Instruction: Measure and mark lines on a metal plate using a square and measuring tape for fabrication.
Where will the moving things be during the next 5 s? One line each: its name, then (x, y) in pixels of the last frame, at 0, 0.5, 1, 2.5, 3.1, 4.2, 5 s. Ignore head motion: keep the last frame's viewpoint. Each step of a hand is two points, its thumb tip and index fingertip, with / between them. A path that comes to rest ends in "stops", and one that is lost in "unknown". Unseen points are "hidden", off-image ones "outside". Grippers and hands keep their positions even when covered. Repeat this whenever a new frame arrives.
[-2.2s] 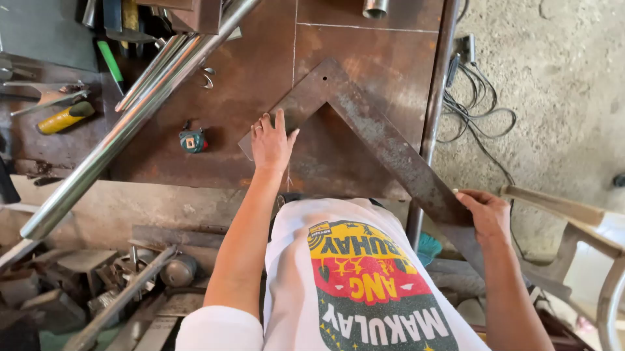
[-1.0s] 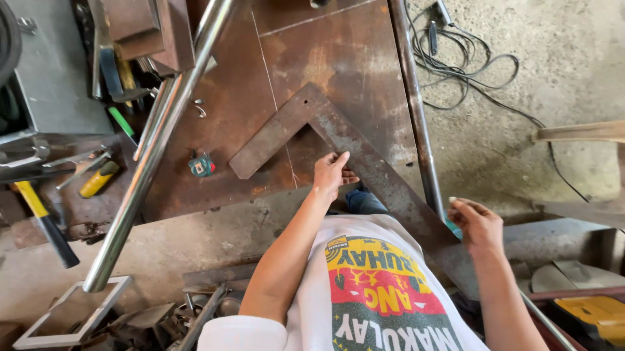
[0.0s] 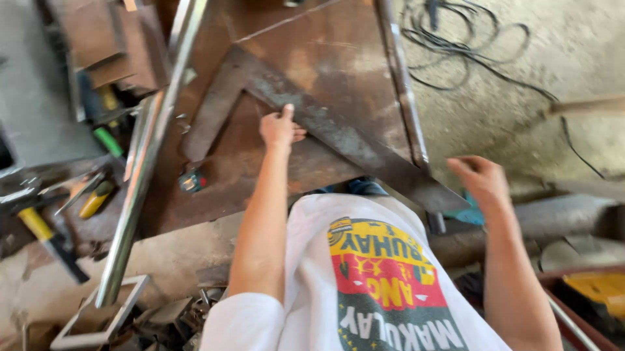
small white chalk piece: (470, 175) (436, 175) hidden (324, 99) (319, 97) hidden hidden
left hand: (287, 107)/(291, 120) (319, 138)/(303, 91) (322, 141)/(311, 94) (323, 128)/(287, 88) (322, 129)/(286, 89) (325, 129)/(288, 83) (325, 126)/(283, 82)
right hand: (452, 164)/(454, 166) (419, 178)/(429, 178) (426, 177)/(436, 179) (325, 101)/(324, 97) (318, 99)/(320, 97) (360, 121)/(359, 113) (315, 90)/(310, 87)

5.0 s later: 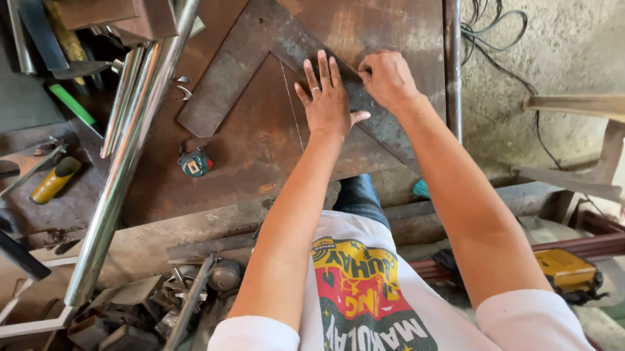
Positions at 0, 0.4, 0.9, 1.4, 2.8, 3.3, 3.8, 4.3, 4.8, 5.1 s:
large rusty steel L-square: (352, 90) (352, 91) (353, 113) (375, 127) (341, 75) (338, 77) (341, 73) (339, 76) stops
left hand: (367, 116)/(328, 60) (369, 116)/(333, 61) (367, 128)/(344, 127) (370, 140)/(358, 127) (359, 59)/(354, 4) (358, 57)/(355, 9) stops
right hand: (366, 75)/(362, 71) (453, 142)/(456, 140) (463, 220)/(469, 220) (364, 269)/(366, 267) (289, 207)/(290, 209) stops

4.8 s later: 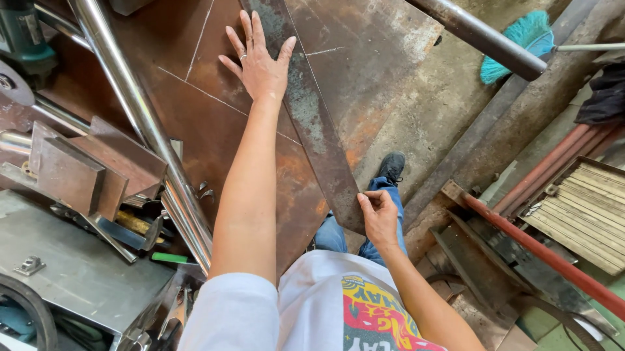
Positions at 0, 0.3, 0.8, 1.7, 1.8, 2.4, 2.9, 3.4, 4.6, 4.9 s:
large rusty steel L-square: (294, 76) (293, 74) (278, 72) (237, 45) (235, 42) (255, 65) (266, 129) (317, 274) outside outside
left hand: (296, 39)/(256, 14) (296, 39)/(255, 14) (296, 36)/(260, 9) (294, 32)/(269, 6) (293, 32)/(269, 4) (291, 24)/outside (352, 188)/(302, 180) (365, 260)/(321, 259) (286, 297)/(265, 309) (234, 301)/(228, 307)
right hand: (361, 198)/(363, 197) (361, 197)/(364, 197) (361, 196)/(364, 196) (295, 21)/(293, 15) (295, 20)/(293, 14) (374, 193)/(376, 186) (502, 181)/(502, 175) (501, 138)/(498, 131) (485, 9)/(483, 9) (495, 36)/(491, 34)

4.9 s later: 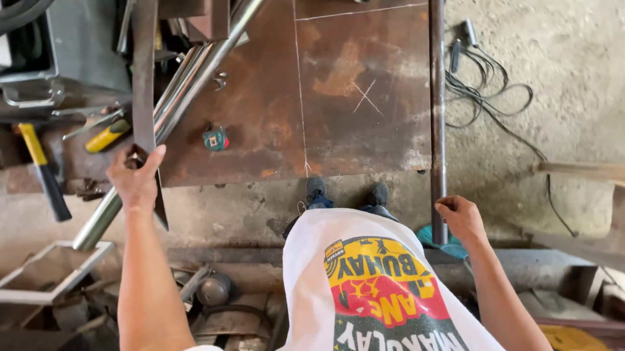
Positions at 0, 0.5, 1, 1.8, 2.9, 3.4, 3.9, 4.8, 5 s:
large rusty steel L-square: (145, 63) (136, 62) (146, 68) (141, 61) (118, 74) stops
teal tape measure: (215, 139) (215, 139) (215, 139) (215, 139) (277, 165) (310, 205) (305, 202) (309, 205) (312, 205)
left hand: (160, 150)/(144, 148) (152, 142)/(136, 142) (172, 146)/(139, 149) (169, 150)/(140, 147) (284, 169)/(280, 163) (324, 212)/(317, 201) (315, 206)/(318, 198) (315, 199)/(317, 202) (316, 199)/(319, 202)
right hand: (441, 208)/(439, 207) (422, 227)/(420, 225) (431, 201)/(431, 200) (415, 205)/(417, 203) (357, 191)/(350, 190) (323, 205)/(323, 203) (343, 179)/(346, 175) (300, 31)/(309, 22) (305, 33)/(309, 26)

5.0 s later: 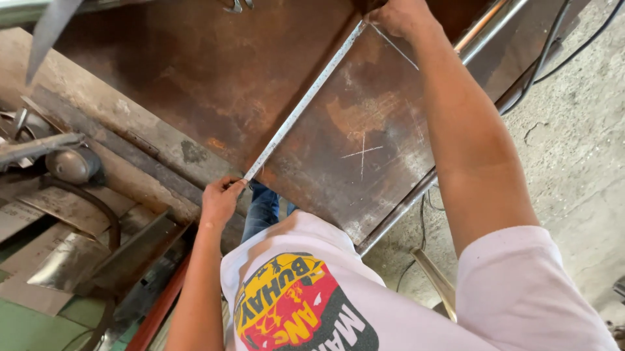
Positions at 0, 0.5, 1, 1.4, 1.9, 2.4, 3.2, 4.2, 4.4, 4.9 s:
teal tape measure: (232, 186) (243, 183) (251, 183) (252, 182) (253, 183) stops
small white chalk piece: hidden hidden hidden (352, 88) (325, 116) (320, 117) (320, 114) (322, 121) hidden hidden
left hand: (241, 183)/(242, 185) (247, 182)/(250, 182) (256, 181)/(255, 182) (256, 179)/(257, 183) (255, 179)/(255, 179) (257, 180)/(258, 181) (260, 181)/(262, 182) (257, 182)/(258, 182) stops
right hand: (367, 22)/(376, 17) (380, 35)/(381, 29) (385, 41)/(389, 40) (361, 93)/(355, 67) (326, 118)/(325, 112) (320, 119)/(319, 114) (322, 118)/(319, 110) (321, 123)/(308, 111) (328, 133)/(312, 116) (330, 131)/(311, 111)

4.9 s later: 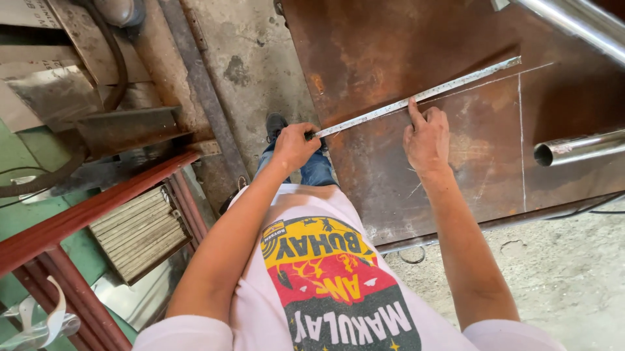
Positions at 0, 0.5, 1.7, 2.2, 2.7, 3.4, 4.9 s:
right hand: (410, 129)/(409, 101) (414, 129)/(412, 102) (416, 130)/(415, 103) (415, 128)/(414, 101) (417, 127)/(416, 105) (423, 116)/(426, 109) (416, 110)/(416, 106)

